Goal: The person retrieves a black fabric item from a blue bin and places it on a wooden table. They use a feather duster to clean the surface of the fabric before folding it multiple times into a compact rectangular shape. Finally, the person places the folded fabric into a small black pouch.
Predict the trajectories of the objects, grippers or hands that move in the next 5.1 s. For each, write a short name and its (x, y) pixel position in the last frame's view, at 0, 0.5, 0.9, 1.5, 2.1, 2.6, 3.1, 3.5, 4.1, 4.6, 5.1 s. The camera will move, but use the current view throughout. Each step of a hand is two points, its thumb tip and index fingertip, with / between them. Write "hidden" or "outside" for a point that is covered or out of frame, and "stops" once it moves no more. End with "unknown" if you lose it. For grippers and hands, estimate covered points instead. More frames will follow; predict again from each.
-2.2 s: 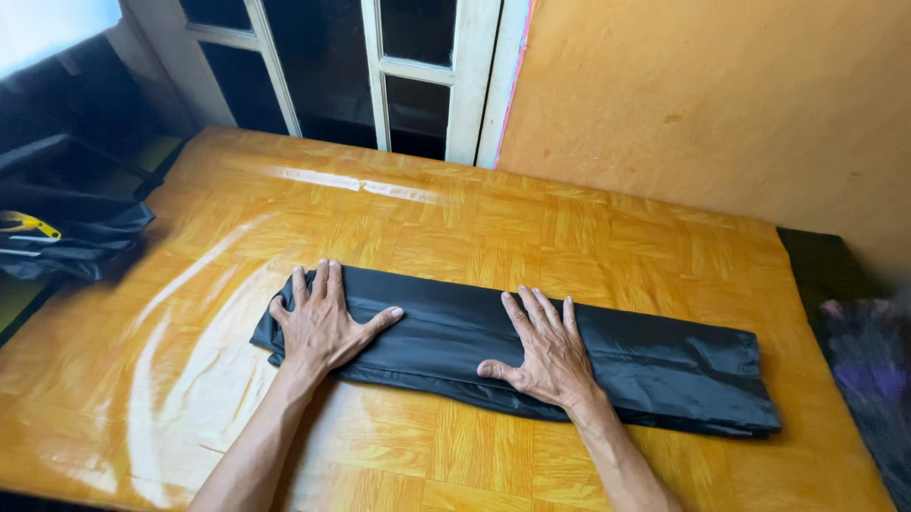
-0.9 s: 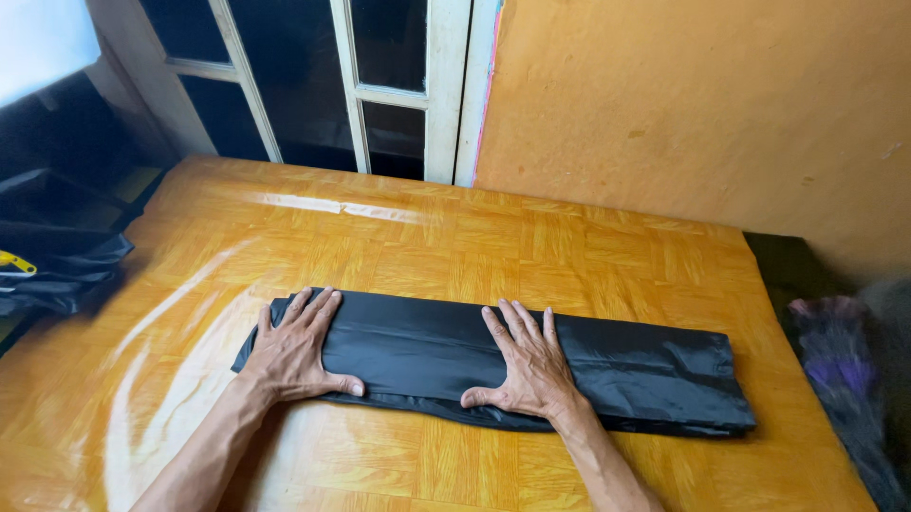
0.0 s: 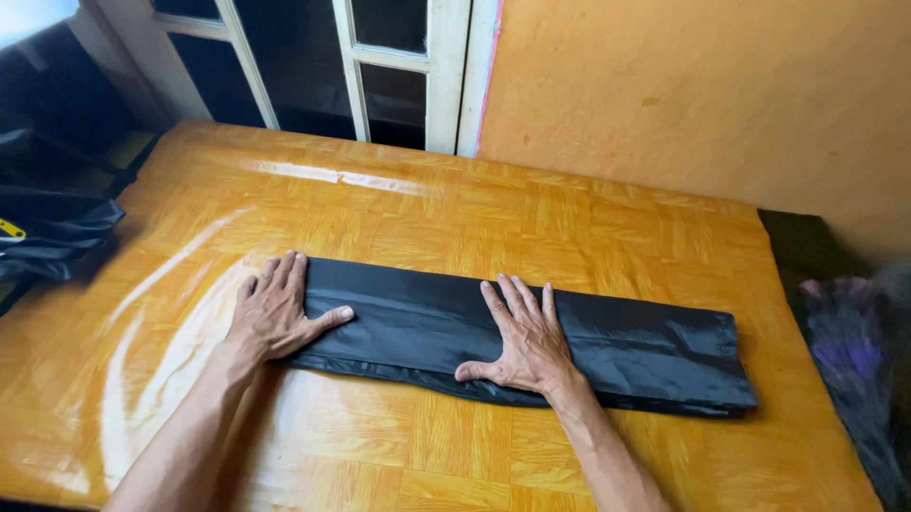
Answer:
folded black fabric: (491, 337) (491, 337) (491, 337) (491, 337) (491, 337) (476, 312) (433, 312) (427, 315) (418, 322) (437, 323) (464, 333)
left hand: (353, 308)/(303, 258) (510, 345)/(493, 284) (512, 348)/(502, 289) (603, 347)/(618, 312) (619, 377)/(627, 334) (628, 380)/(644, 318) (605, 296)/(592, 259) (582, 303)/(590, 266) (548, 309)/(553, 294) (565, 319)/(573, 298) (572, 332)/(595, 300)
right hand: (452, 377)/(482, 284) (463, 372)/(487, 286) (533, 350)/(568, 287) (588, 351)/(622, 300) (735, 381)/(787, 395) (647, 347)/(672, 351) (632, 388)/(603, 327) (606, 297)/(605, 273) (552, 319)/(568, 287) (570, 327)/(589, 296) (586, 334)/(596, 298)

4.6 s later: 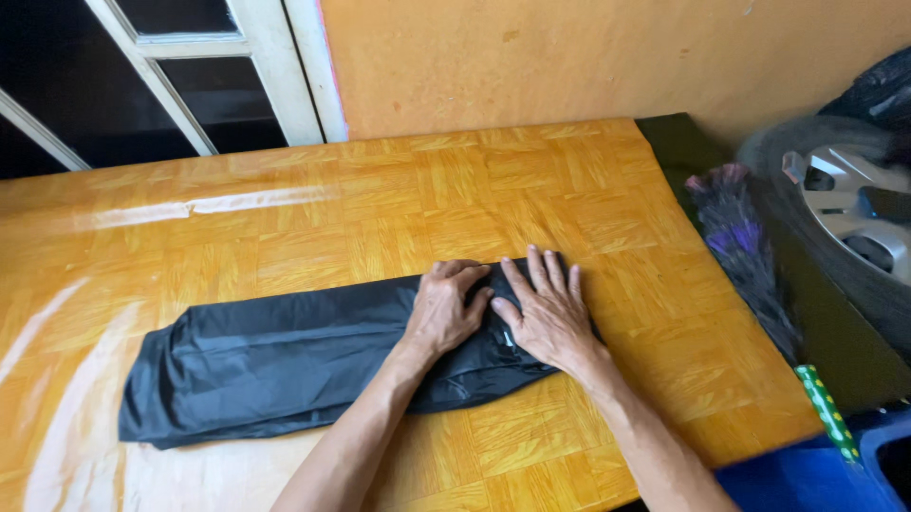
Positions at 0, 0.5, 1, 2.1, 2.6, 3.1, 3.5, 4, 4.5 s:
folded black fabric: (356, 350) (372, 361) stops
black pouch with yellow zipper: hidden hidden hidden outside outside outside outside (138, 260) (415, 204)
left hand: (490, 293)/(491, 269) (499, 306)/(512, 267) (510, 311)/(516, 287) (464, 324)/(466, 280) (373, 361)/(348, 302) outside outside (219, 261)/(217, 243) (407, 212)/(409, 204)
right hand: (496, 302)/(506, 262) (513, 302)/(513, 262) (520, 302)/(536, 258) (466, 322)/(483, 278) (447, 344)/(480, 277) unknown

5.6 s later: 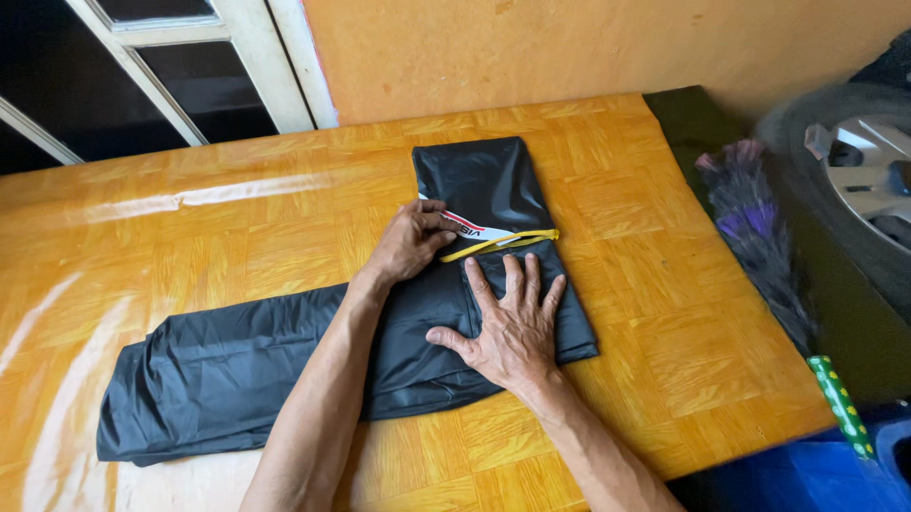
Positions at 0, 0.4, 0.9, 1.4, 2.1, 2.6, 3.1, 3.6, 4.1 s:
left hand: (455, 235)/(463, 223) (455, 237)/(464, 225) (457, 236)/(465, 223) (453, 279)/(464, 235) (477, 293)/(485, 283) (484, 310)/(480, 287) (481, 311)/(478, 287) (479, 312)/(475, 285) (438, 296)/(442, 275)
right hand: (430, 337)/(472, 264) (430, 337)/(470, 262) (429, 337)/(467, 267) (430, 333)/(465, 269) (446, 333)/(475, 282) (524, 270)/(549, 235) (535, 241)/(540, 243) (528, 252)/(548, 230) (469, 302)/(490, 258)

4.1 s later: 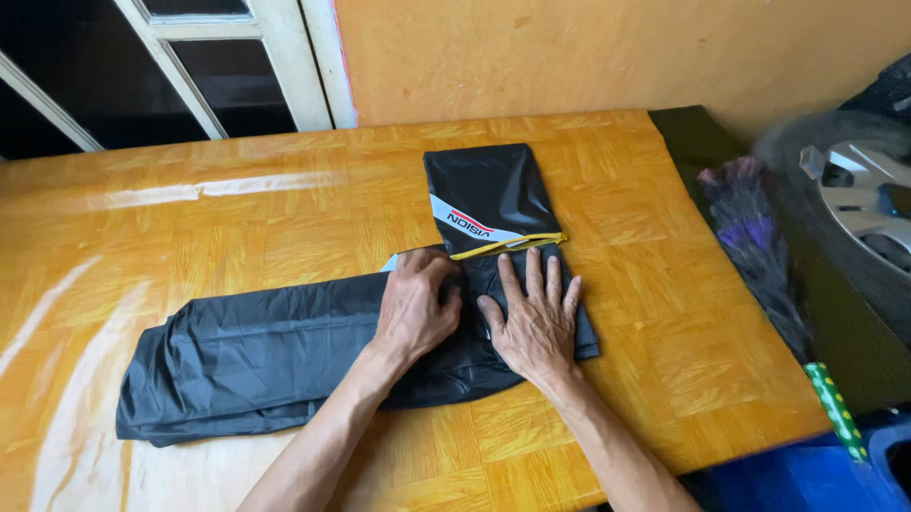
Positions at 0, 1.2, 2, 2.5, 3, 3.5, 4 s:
folded black fabric: (359, 346) (359, 346) (362, 348) (360, 342) (317, 351) (302, 352) (295, 358)
left hand: (453, 292)/(456, 271) (483, 337)/(475, 286) (477, 334)/(470, 286) (469, 327)/(464, 294) (454, 319)/(459, 296) (378, 345)/(382, 296) (368, 354)/(366, 368)
right hand: (482, 298)/(503, 256) (479, 303)/(474, 270) (583, 286)/(576, 274) (501, 325)/(532, 306) (480, 358)/(490, 302) (476, 378)/(436, 312) (413, 395)/(403, 325)

